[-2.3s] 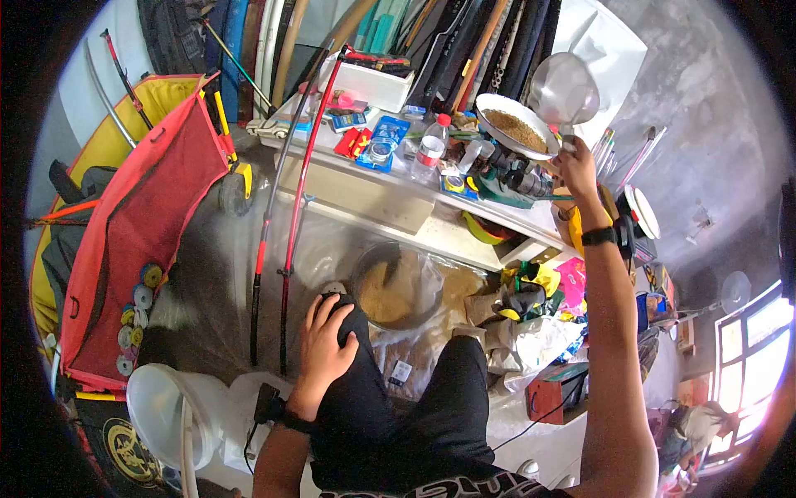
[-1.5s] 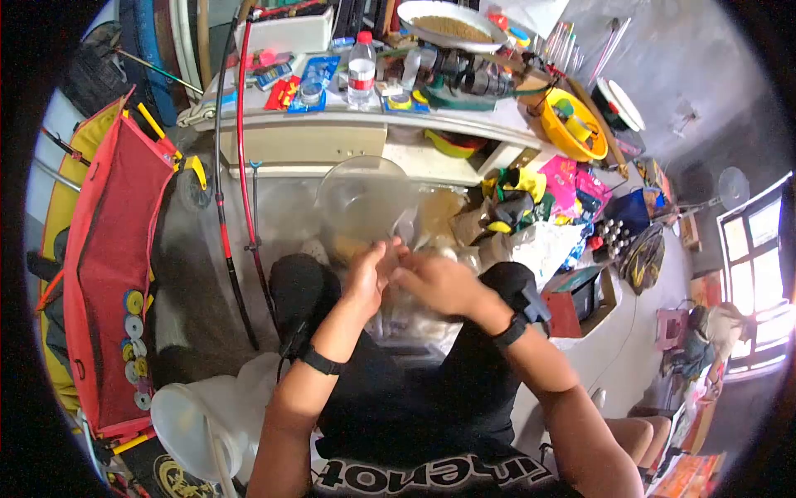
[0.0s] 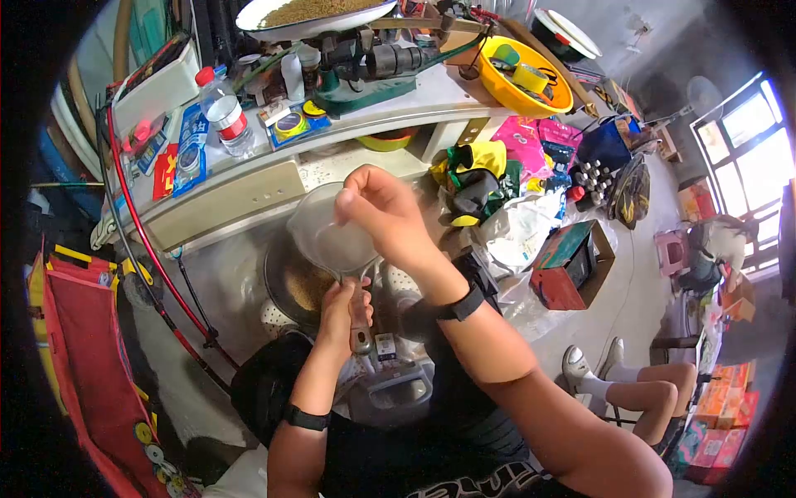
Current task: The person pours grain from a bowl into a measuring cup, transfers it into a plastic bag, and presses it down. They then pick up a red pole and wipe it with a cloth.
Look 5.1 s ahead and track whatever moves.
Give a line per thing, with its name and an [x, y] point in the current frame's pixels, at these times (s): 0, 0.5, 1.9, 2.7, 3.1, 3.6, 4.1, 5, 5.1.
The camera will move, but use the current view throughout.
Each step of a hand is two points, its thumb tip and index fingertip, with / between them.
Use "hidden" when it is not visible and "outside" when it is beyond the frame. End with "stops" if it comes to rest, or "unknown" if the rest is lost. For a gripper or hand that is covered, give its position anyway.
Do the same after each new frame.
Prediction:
clear plastic measuring cup: [336, 232] [333, 229] [342, 235] [334, 240] [354, 235] [357, 238] [365, 240] stops
left hand: [351, 281]/[366, 283] [361, 284]/[366, 285] [372, 297]/[375, 292] [375, 294]/[377, 293] [382, 293]/[380, 297] [385, 291]/[386, 299] [390, 295]/[391, 298] [392, 298]/[392, 309] [391, 299]/[392, 309]
right hand: [339, 196]/[343, 199] [340, 182]/[339, 194] [338, 185]/[341, 195] [331, 193]/[338, 198] [265, 348]/[252, 330] [300, 494]/[266, 492] [296, 484]/[268, 479] [307, 483]/[270, 478] [309, 484]/[273, 477]

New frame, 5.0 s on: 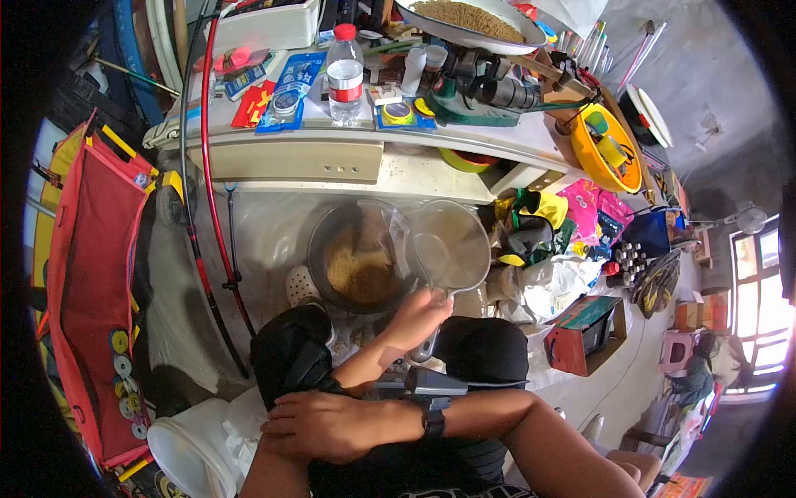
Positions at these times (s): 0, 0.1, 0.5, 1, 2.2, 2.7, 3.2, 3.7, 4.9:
clear plastic measuring cup: [446, 248] [446, 248] [447, 247] [446, 247] [447, 249] [446, 249] [447, 248] [451, 247] [467, 226]
left hand: [451, 304]/[447, 314] [451, 305]/[447, 314] [452, 304]/[448, 314] [452, 304]/[449, 311] [449, 310]/[449, 308] [452, 306]/[449, 310] [451, 310]/[449, 308] [455, 317]/[449, 309] [423, 301]/[410, 281]
right hand: [308, 456]/[270, 441] [309, 458]/[271, 441] [311, 461]/[272, 441] [310, 460]/[272, 440] [308, 457]/[267, 437] [309, 457]/[269, 438] [306, 455]/[265, 439] [323, 441]/[281, 440] [502, 209]/[495, 201]

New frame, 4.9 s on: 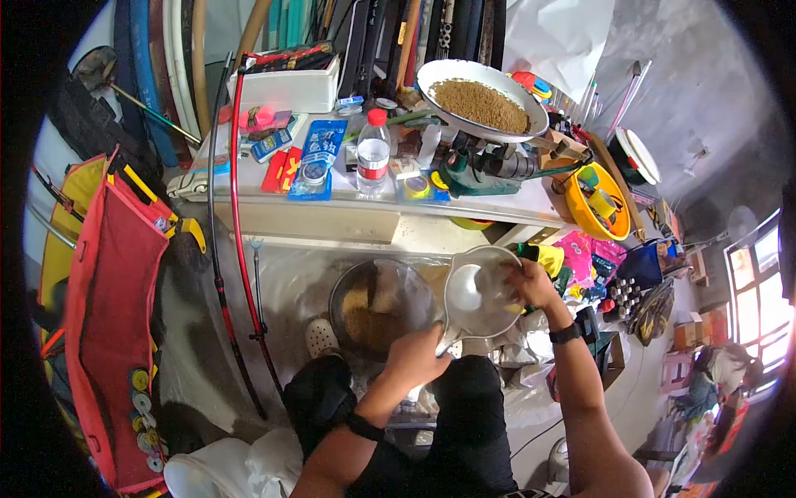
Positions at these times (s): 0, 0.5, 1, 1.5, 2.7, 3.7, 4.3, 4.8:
clear plastic measuring cup: [483, 293] [467, 255] [465, 259] [477, 265] [479, 288] [469, 290] stops
white enamel bowl with blue emblem: [483, 101] [483, 101] [483, 101] [542, 91] [550, 268] [543, 256] [538, 253] [540, 249]
left hand: [449, 354]/[437, 338] [451, 332]/[442, 324] [447, 331]/[438, 324] [452, 333]/[444, 324] [453, 344]/[450, 335] [446, 345]/[444, 336] stops
right hand: [509, 274]/[503, 267] [560, 170]/[540, 179] [528, 124]/[518, 135] [597, 148]/[580, 138] [561, 329]/[560, 310] [552, 318]/[552, 300] [549, 315]/[550, 296] [549, 312]/[550, 293]

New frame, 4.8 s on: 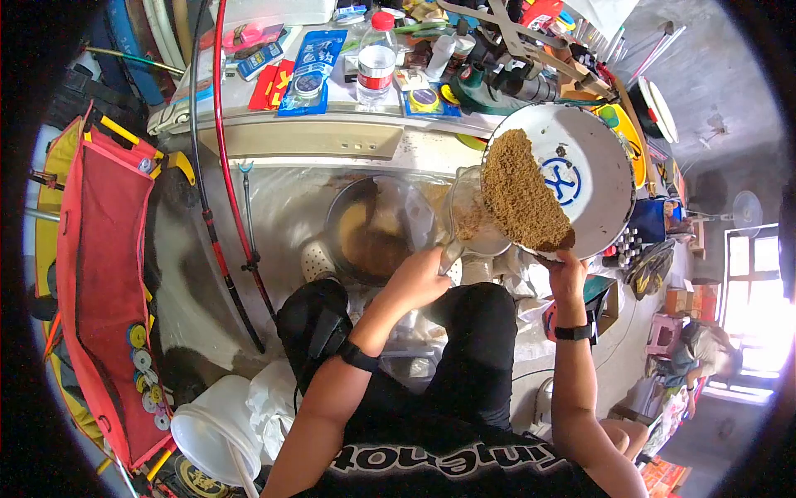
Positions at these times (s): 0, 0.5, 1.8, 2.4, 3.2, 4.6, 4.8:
white enamel bowl with blue emblem: [557, 182] [561, 179] [565, 173] [563, 171] [556, 173] [523, 183] [558, 152]
right hand: [560, 252]/[563, 231] [562, 250]/[565, 231] [565, 246]/[570, 224] [564, 245]/[574, 223] [559, 242]/[566, 225] [553, 241]/[556, 233] [571, 234]/[576, 214]

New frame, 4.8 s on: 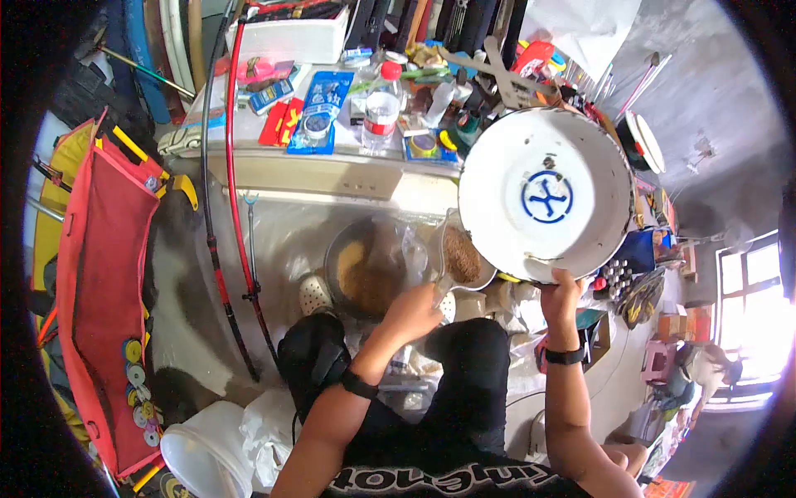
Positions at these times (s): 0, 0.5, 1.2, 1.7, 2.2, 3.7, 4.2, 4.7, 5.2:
clear plastic measuring cup: [463, 254] [469, 249] [465, 248] [463, 249] [467, 251] [465, 297] [473, 299] stops
white enamel bowl with blue emblem: [546, 195] [546, 93] [502, 65] stops
left hand: [436, 308]/[434, 297] [441, 307]/[433, 297] [437, 309]/[428, 297] [432, 309]/[427, 298] [436, 306]/[434, 299] [430, 339]/[426, 335] [438, 340]/[432, 337] stops
right hand: [558, 270]/[563, 251] [599, 139]/[577, 132] [555, 87]/[535, 98] [555, 253]/[541, 262] [510, 339]/[515, 326] [550, 436]/[577, 413] [547, 435]/[582, 409] [546, 432]/[581, 407] [530, 410]/[555, 387]

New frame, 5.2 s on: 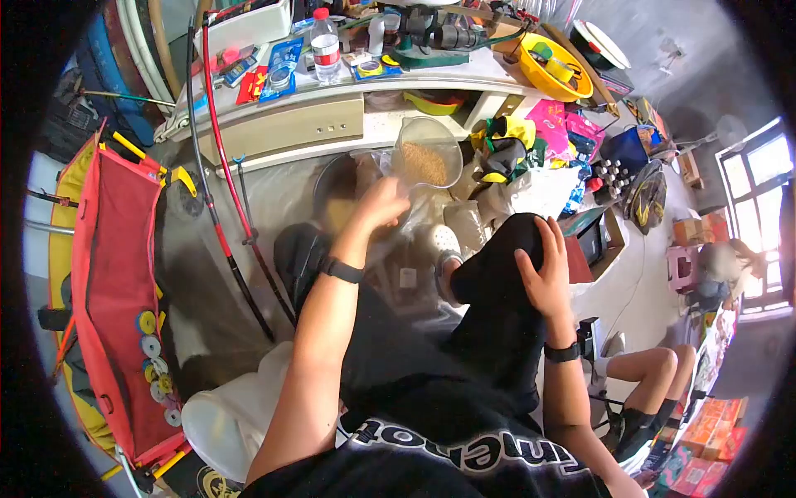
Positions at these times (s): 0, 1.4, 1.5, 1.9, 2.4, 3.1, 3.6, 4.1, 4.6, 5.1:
right hand: [523, 254]/[542, 222] [491, 229]/[501, 204] [492, 230]/[503, 206] [499, 230]/[508, 207] [495, 232]/[507, 207] [496, 233]/[506, 208] [495, 235]/[504, 210] [496, 235]/[505, 211] [480, 223]/[495, 206] [483, 231]/[485, 210]

